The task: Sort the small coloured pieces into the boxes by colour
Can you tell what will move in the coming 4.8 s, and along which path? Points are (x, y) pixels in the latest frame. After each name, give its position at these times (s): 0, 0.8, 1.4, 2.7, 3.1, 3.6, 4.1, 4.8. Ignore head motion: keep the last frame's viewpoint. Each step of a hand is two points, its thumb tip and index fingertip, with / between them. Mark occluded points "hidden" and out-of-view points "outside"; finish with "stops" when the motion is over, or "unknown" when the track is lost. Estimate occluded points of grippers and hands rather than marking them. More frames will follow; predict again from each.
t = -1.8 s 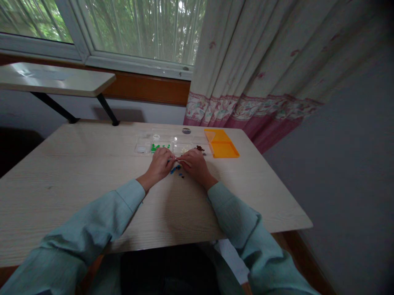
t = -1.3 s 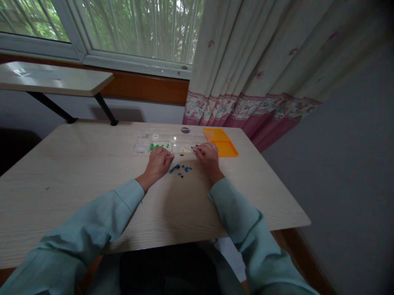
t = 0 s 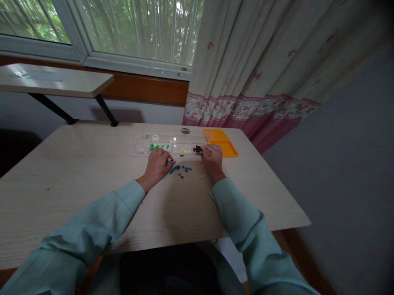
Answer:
small brown piece: (182, 156) hidden hidden (182, 157) (182, 157) (180, 161) (179, 157) (202, 147)
left hand: (174, 162)/(171, 160) (174, 157)/(173, 159) (173, 158)/(176, 158) (177, 160)/(182, 158) (178, 160)/(181, 158) (177, 162)/(176, 160) (177, 157)/(175, 157) (175, 155)/(176, 156)
right hand: (203, 147)/(201, 148) (179, 160)/(179, 158) (182, 157)/(181, 158) (199, 148)/(196, 149) (197, 149)/(195, 149) (196, 149)/(194, 149) (181, 159)/(178, 156) (205, 146)/(203, 146)

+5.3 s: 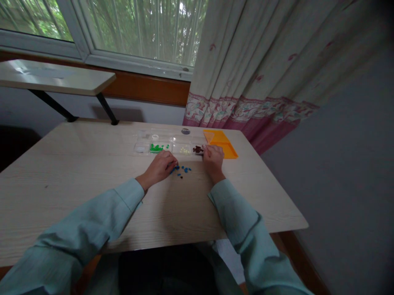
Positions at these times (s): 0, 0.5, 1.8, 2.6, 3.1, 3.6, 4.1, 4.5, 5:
left hand: (176, 162)/(177, 165) (177, 170)/(177, 167) (171, 165)/(176, 162) (177, 167)/(175, 166) (175, 157)/(173, 159) (174, 157)/(174, 151) (163, 155)/(165, 152) (164, 159)/(166, 157) (169, 168)/(170, 163)
right hand: (205, 147)/(203, 148) (204, 147)/(201, 149) (203, 147)/(200, 150) (201, 147)/(199, 150) (182, 159)/(180, 157) (177, 162)/(174, 161) (206, 148)/(204, 149) (206, 148)/(203, 149) (202, 149)/(200, 151)

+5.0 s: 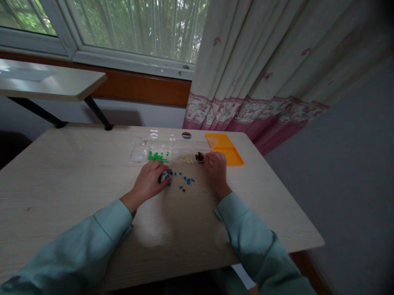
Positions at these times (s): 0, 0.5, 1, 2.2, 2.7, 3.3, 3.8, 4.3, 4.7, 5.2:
small dark brown piece: (183, 191) (183, 191) (183, 191) (183, 191) (183, 191) (183, 190) (180, 182) (177, 173) (180, 172) (205, 155)
left hand: (169, 177)/(170, 172) (170, 174)/(172, 172) (172, 176)/(173, 173) (171, 167)/(170, 173) (172, 170)/(176, 172) (182, 192)/(185, 186) (180, 183)/(179, 182) (175, 173)/(174, 176) (171, 169)/(171, 173) (161, 164)/(163, 168)
right hand: (205, 155)/(202, 157) (201, 157)/(198, 156) (201, 157)/(198, 156) (175, 172)/(172, 171) (205, 154)/(204, 154) (205, 154)/(201, 154) (190, 166)/(185, 166) (178, 176)/(176, 174) (184, 171)/(181, 170) (209, 155)/(206, 155)

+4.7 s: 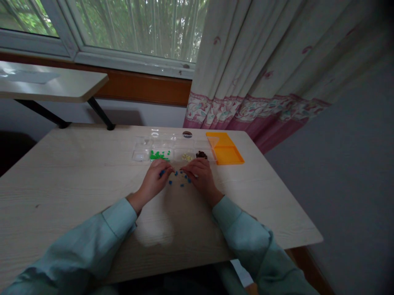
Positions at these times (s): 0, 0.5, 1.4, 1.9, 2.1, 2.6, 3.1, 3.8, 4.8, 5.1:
small dark brown piece: (181, 170) (205, 154) hidden hidden hidden hidden hidden hidden hidden hidden
small blue piece: hidden hidden hidden hidden hidden hidden hidden (162, 165) (174, 170) (217, 151)
left hand: (172, 168)/(172, 172) (163, 162)/(164, 166) (164, 181)/(164, 169) (170, 176)/(173, 169) (161, 168)/(165, 164) (162, 169)/(166, 167) (164, 171)/(165, 170) (162, 165)/(164, 168) (172, 169)/(172, 175) (163, 166)/(166, 169)
right hand: (185, 169)/(182, 169) (209, 153)/(207, 153) (189, 171)/(186, 173) (184, 177)/(175, 172) (187, 172)/(180, 169) (183, 174)/(178, 171) (183, 174)/(177, 171) (182, 174)/(178, 172) (179, 172)/(177, 170) (218, 151)/(217, 151)

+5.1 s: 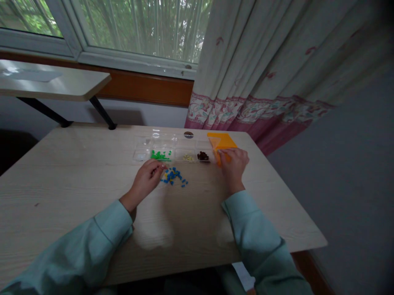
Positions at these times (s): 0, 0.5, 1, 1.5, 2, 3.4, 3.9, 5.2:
small blue piece: hidden hidden hidden hidden hidden (173, 170) (174, 172) (221, 155)
left hand: (164, 166)/(167, 170) (160, 165)/(162, 167) (157, 168)/(159, 158) (157, 170)/(159, 162) (157, 170)/(161, 161) (169, 169)/(167, 170) (173, 170)/(171, 172) (169, 179)/(168, 177)
right hand: (220, 152)/(219, 152) (226, 153)/(224, 154) (202, 164)/(195, 159) (200, 165)/(194, 161) (200, 165)/(195, 161) (178, 175)/(174, 170) (176, 175)/(175, 171) (226, 154)/(226, 156)

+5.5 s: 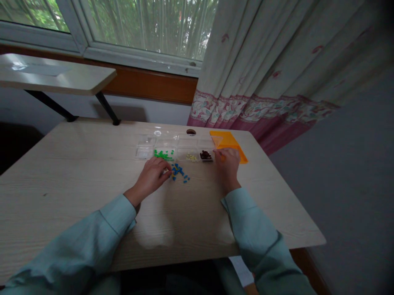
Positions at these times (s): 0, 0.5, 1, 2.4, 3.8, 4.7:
small blue piece: hidden (177, 167) (177, 166) (224, 155) stops
right hand: (216, 151)/(214, 153) (177, 173)/(177, 166) (179, 172)/(177, 168) (228, 155)/(228, 155) (191, 163)/(189, 165) (182, 172)/(179, 166)

